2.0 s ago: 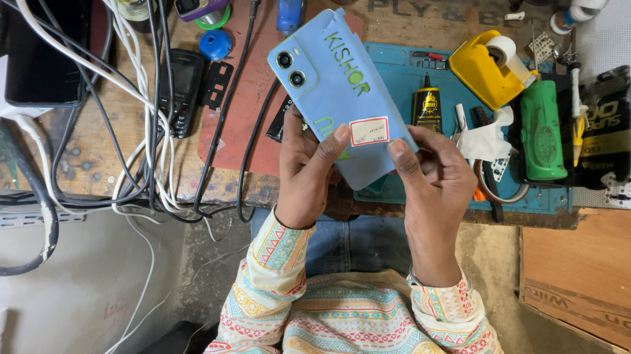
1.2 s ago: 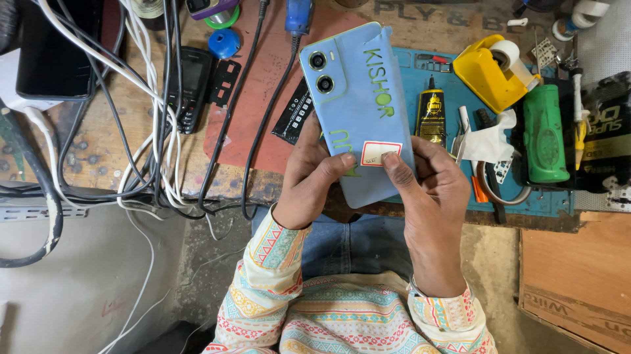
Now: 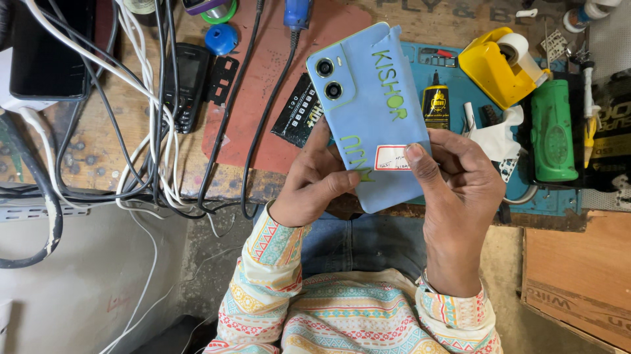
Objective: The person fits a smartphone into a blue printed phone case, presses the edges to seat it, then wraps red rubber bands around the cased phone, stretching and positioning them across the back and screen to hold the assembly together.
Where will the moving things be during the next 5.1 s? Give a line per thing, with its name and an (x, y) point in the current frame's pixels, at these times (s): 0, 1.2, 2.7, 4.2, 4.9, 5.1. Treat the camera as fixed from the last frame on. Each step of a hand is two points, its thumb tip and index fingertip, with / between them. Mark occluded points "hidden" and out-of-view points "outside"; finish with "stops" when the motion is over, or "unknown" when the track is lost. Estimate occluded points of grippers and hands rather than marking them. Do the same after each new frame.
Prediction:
smartphone with blue printed cover: (372, 117) (368, 143) (347, 170) (354, 185) (359, 193) (365, 196)
left hand: (355, 179)/(346, 102) (362, 139)/(355, 110) (364, 160)/(339, 142) (368, 170)/(341, 159) (369, 169)/(355, 142) (372, 173)/(360, 139)
right hand: (413, 151)/(426, 135) (399, 151)/(415, 115) (393, 153)/(401, 139) (396, 168)/(411, 133) (396, 182)/(444, 122) (404, 164)/(402, 121)

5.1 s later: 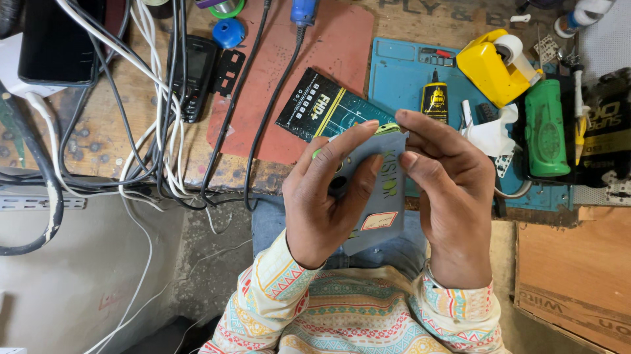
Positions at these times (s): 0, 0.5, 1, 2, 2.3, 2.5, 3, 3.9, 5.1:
smartphone with blue printed cover: (368, 185) (371, 190) (355, 181) (343, 164) (345, 174) (347, 175) (330, 182) (379, 126) (366, 146)
left hand: (374, 162)/(364, 127) (381, 160)/(376, 126) (373, 155)/(343, 131) (357, 144)/(323, 119) (351, 147)/(318, 115) (341, 135)/(307, 97) (299, 142)/(275, 104) (360, 101)/(362, 75) (374, 140)/(364, 104)
right hand: (406, 154)/(404, 113) (417, 136)/(393, 133) (400, 159)/(404, 135) (312, 279)/(382, 155) (390, 256)/(396, 138) (478, 191)/(364, 129) (401, 241)/(356, 174) (382, 180)/(378, 164) (387, 193)/(418, 153)

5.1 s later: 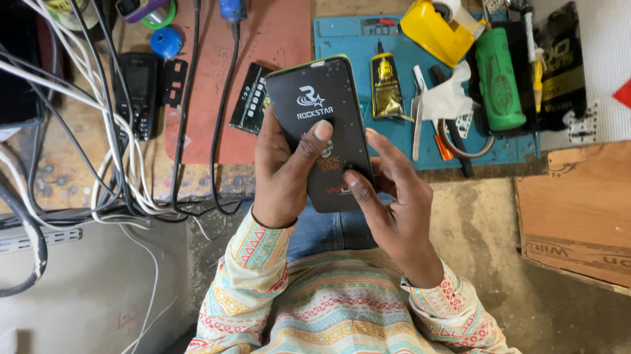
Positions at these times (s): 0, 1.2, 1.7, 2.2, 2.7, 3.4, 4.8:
smartphone with blue printed cover: (321, 133) hidden (188, 90) (251, 71) (323, 74) (348, 24) outside
right hand: (353, 175)/(374, 131) outside outside outside outside outside outside

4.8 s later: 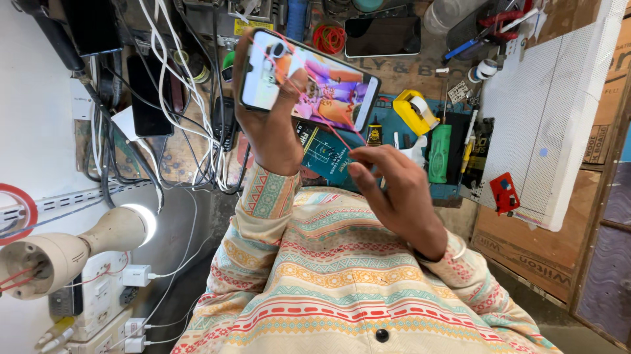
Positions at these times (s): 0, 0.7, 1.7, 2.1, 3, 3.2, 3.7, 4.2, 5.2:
smartphone with blue printed cover: (310, 87) (321, 96) (358, 172) (360, 167) (330, 141) (318, 72) (297, 41) (366, 110) (337, 118)
red rubber band: (340, 128) (307, 116) (384, 126) (386, 120) (344, 108) (325, 94) (311, 95) (340, 104) (331, 117)
left hand: (300, 81)/(252, 43) (303, 102)/(262, 61) (360, 175)/(373, 104) (362, 165)/(382, 114) (321, 135)/(320, 90) (303, 73)/(298, 57) (263, 40)/(248, 29) (336, 107)/(309, 49) (318, 116)/(286, 68)
right hand: (359, 161)/(359, 152) (338, 145)/(334, 139) (397, 130)/(397, 121) (399, 125)/(404, 117) (373, 132)/(366, 129) (350, 151)/(355, 150) (372, 181)/(381, 177) (425, 100)/(388, 90) (394, 144)/(401, 125)

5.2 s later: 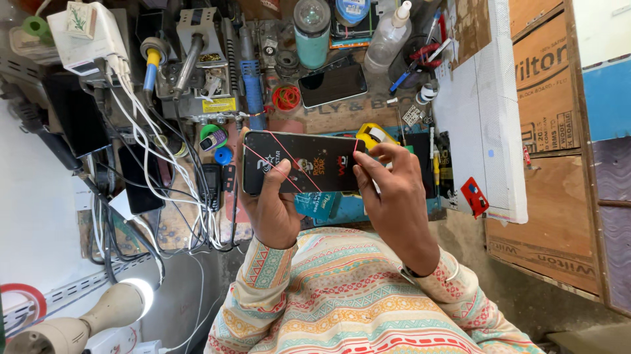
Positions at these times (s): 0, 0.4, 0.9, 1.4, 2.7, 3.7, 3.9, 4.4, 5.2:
smartphone with blue printed cover: (301, 163) (302, 163) (320, 190) (324, 181) (301, 175) (329, 166) (304, 196) (269, 197) (299, 199)
red rubber band: (296, 163) (295, 163) (309, 191) (309, 182) (293, 176) (325, 176) (310, 199) (277, 199) (306, 201)
left hand: (283, 165)/(249, 132) (272, 178)/(272, 154) (308, 186)/(283, 151) (297, 183)/(268, 143) (283, 171)/(253, 135) (305, 201)/(287, 156) (310, 206)/(308, 190) (275, 194)/(269, 183) (307, 195)/(291, 160)
right hand: (357, 174)/(358, 157) (358, 170)/(358, 150) (398, 143)/(384, 145) (342, 171)/(336, 177) (378, 160)/(369, 157) (354, 149)/(363, 118) (329, 134)/(325, 119) (292, 98)/(300, 97) (307, 156)/(303, 145)

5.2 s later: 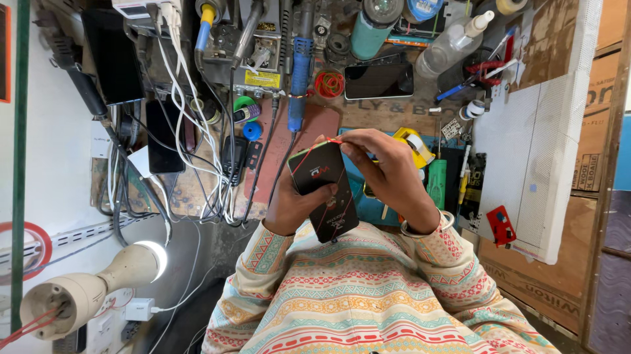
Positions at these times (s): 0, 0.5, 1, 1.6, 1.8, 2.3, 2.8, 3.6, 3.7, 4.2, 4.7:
smartphone with blue printed cover: (323, 191) (297, 142) (318, 157) (294, 178) (284, 167) (318, 144) (284, 134) (306, 146) (302, 148) (318, 156) (309, 175)
red rubber band: (330, 195) (306, 145) (323, 161) (322, 156) (322, 155) (322, 151) (292, 139) (314, 152) (312, 153) (312, 171) (312, 187)
red rubber band: (334, 142) (290, 152) (317, 145) (350, 153) (354, 156) (317, 134) (357, 162) (296, 136) (294, 138) (298, 156) (301, 172)
left hand: (332, 189)/(323, 150) (290, 141)/(281, 132) (313, 160)/(293, 121) (258, 159)/(286, 102) (247, 142)/(268, 101) (290, 115)/(292, 107) (243, 129)/(287, 105) (249, 143)/(306, 105) (251, 143)/(301, 103) (321, 153)/(304, 126) (269, 154)/(330, 146)
right hand: (345, 151)/(343, 139) (324, 208)/(332, 190) (337, 190)/(348, 182) (420, 157)/(414, 155) (474, 164)/(458, 177) (350, 187)/(370, 187) (430, 147)/(420, 159) (369, 171)/(361, 154) (367, 169)/(362, 152) (334, 192)/(337, 163) (340, 199)/(332, 185)

